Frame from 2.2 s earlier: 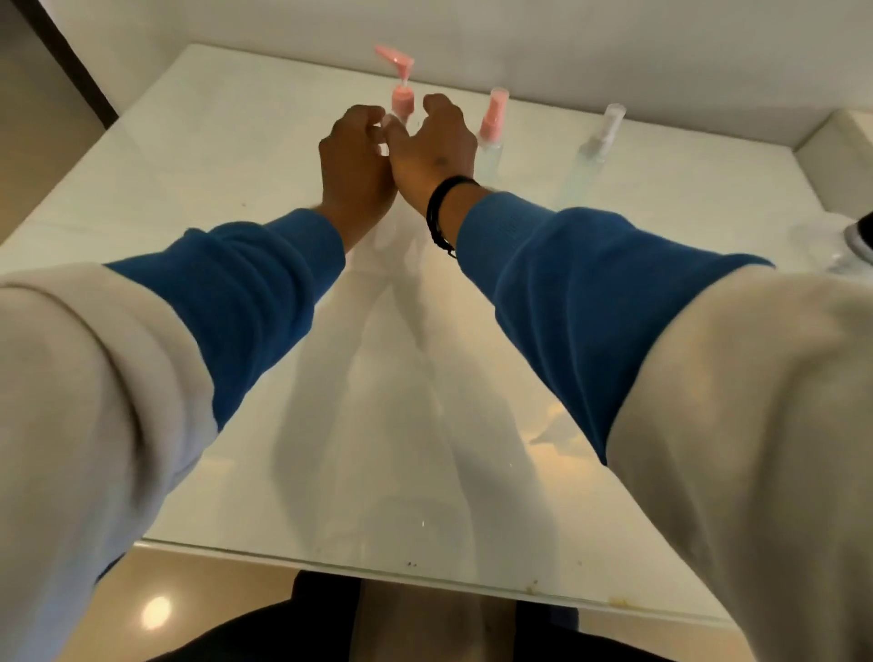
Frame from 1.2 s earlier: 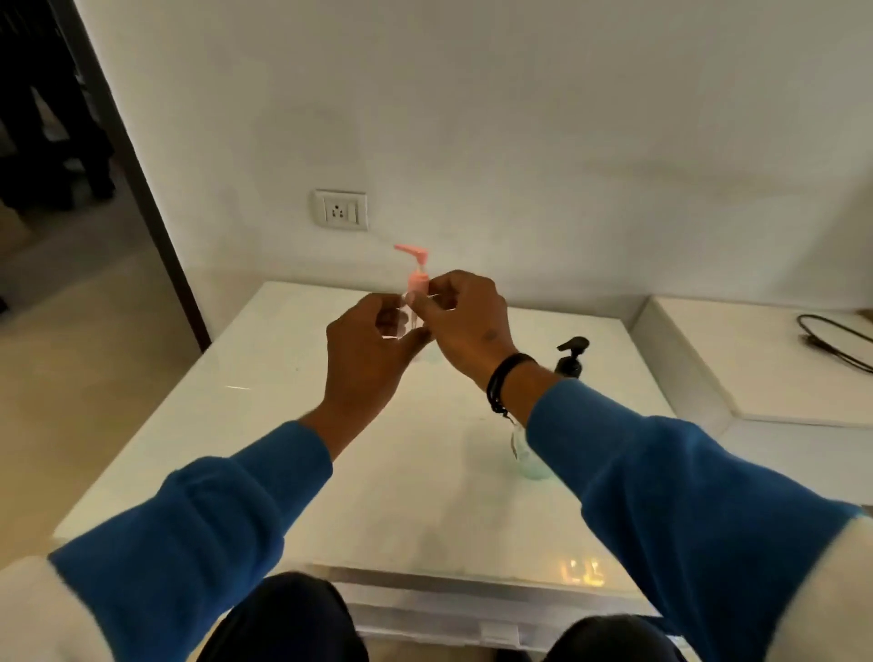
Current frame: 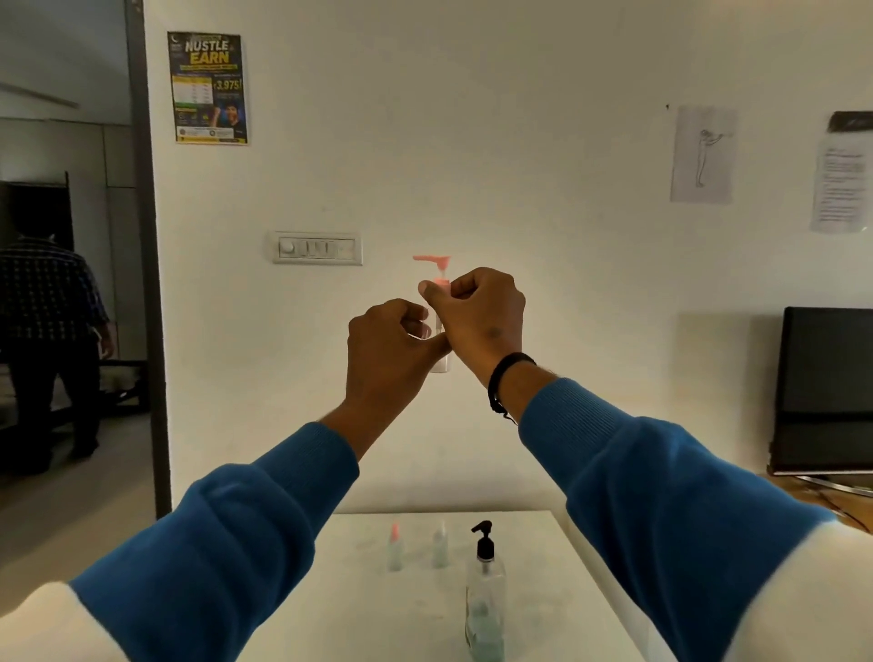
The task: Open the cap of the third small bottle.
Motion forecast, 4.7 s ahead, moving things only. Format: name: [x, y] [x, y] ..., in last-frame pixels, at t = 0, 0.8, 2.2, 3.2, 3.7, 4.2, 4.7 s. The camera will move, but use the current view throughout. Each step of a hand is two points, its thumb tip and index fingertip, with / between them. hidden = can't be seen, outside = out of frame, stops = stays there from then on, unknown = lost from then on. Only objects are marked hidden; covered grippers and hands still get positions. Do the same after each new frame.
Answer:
small clear plastic bottle: [438, 338] [440, 354] [438, 368] [444, 370] [448, 377] [448, 377] [443, 382]
pink pump cap: [439, 273] [440, 290] [441, 304] [448, 307] [457, 310] [448, 312] [448, 318]
left hand: [455, 323]/[423, 314] [458, 336]/[429, 330] [457, 351]/[427, 342] [454, 354]/[433, 347] [458, 357]/[437, 347] [457, 360]/[436, 350] [451, 365]/[430, 354]
right hand: [428, 280]/[446, 301] [429, 295]/[445, 315] [430, 306]/[442, 314] [439, 313]/[458, 313] [446, 319]/[459, 321] [449, 318]/[452, 323] [448, 321]/[450, 324]

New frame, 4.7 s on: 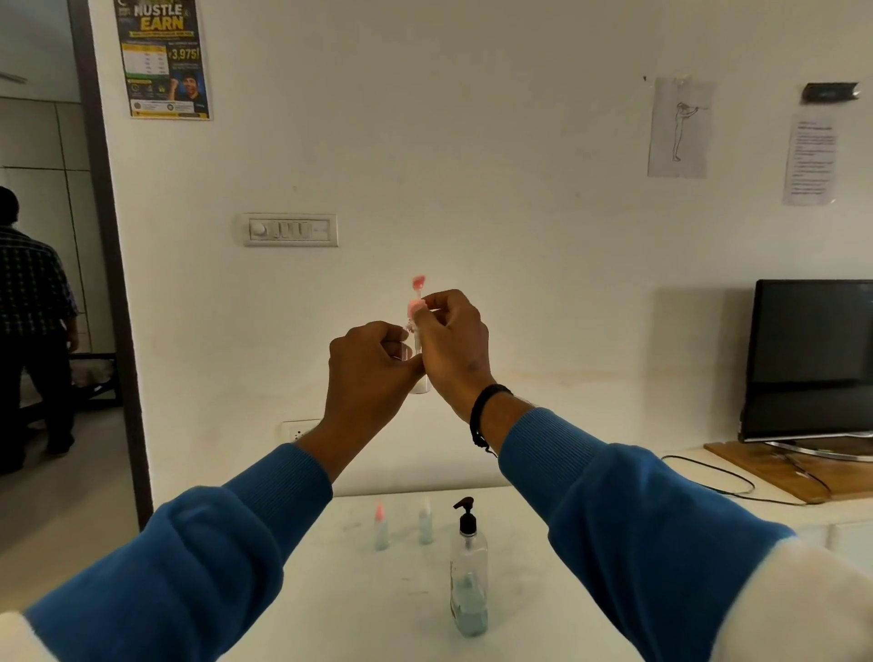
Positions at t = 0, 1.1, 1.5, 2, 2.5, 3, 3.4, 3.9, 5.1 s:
small clear plastic bottle: [416, 360] [413, 372] [412, 373] [413, 372] [414, 373] [416, 375] [406, 373] [382, 367] [342, 599]
pink pump cap: [419, 295] [413, 307] [410, 307] [419, 308] [419, 308] [409, 267] [435, 200] [411, 292] [375, 608]
left hand: [423, 342]/[403, 333] [420, 354]/[403, 346] [419, 356]/[402, 346] [417, 357]/[407, 350] [417, 359]/[406, 348] [436, 360]/[403, 357] [426, 365]/[393, 350] [399, 362]/[369, 345] [352, 608]/[338, 588]
right hand: [418, 298]/[422, 301] [403, 311]/[421, 309] [409, 308]/[415, 311] [406, 310]/[423, 308] [409, 313]/[413, 322] [401, 275]/[407, 292] [426, 216]/[434, 221] [409, 287]/[417, 279] [375, 605]/[381, 605]

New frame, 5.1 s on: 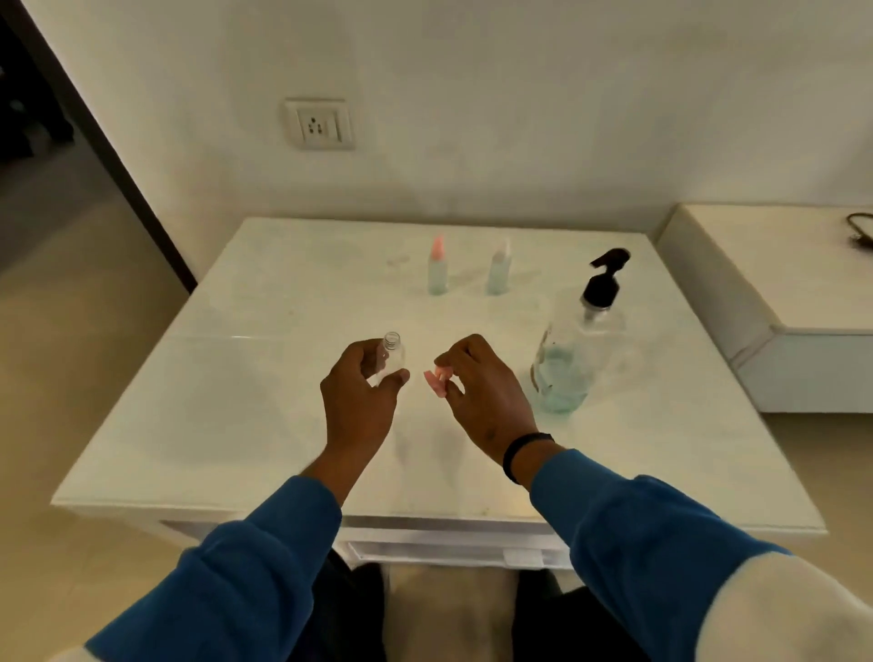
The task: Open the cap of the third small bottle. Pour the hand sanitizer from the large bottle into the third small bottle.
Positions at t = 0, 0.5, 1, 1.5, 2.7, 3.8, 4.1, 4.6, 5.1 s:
small clear plastic bottle: [390, 360] [385, 345] [384, 345] [389, 324] [555, 306] [551, 279] stops
pink pump cap: [438, 379] [414, 386] [407, 383] [413, 376] stops
left hand: [404, 373]/[384, 346] [395, 359]/[377, 335] [395, 357]/[375, 334] [407, 337]/[384, 315] [575, 314]/[543, 278] [566, 284]/[533, 258] [557, 298]/[531, 262] [545, 299]/[517, 267] [545, 303]/[518, 269]
right hand: [436, 374]/[444, 374] [421, 383]/[418, 371] [434, 385]/[416, 369] [436, 341]/[414, 318] [649, 243]/[647, 239] [624, 244]/[631, 255] [617, 246]/[617, 251] [622, 246]/[609, 270] [622, 243]/[608, 263]

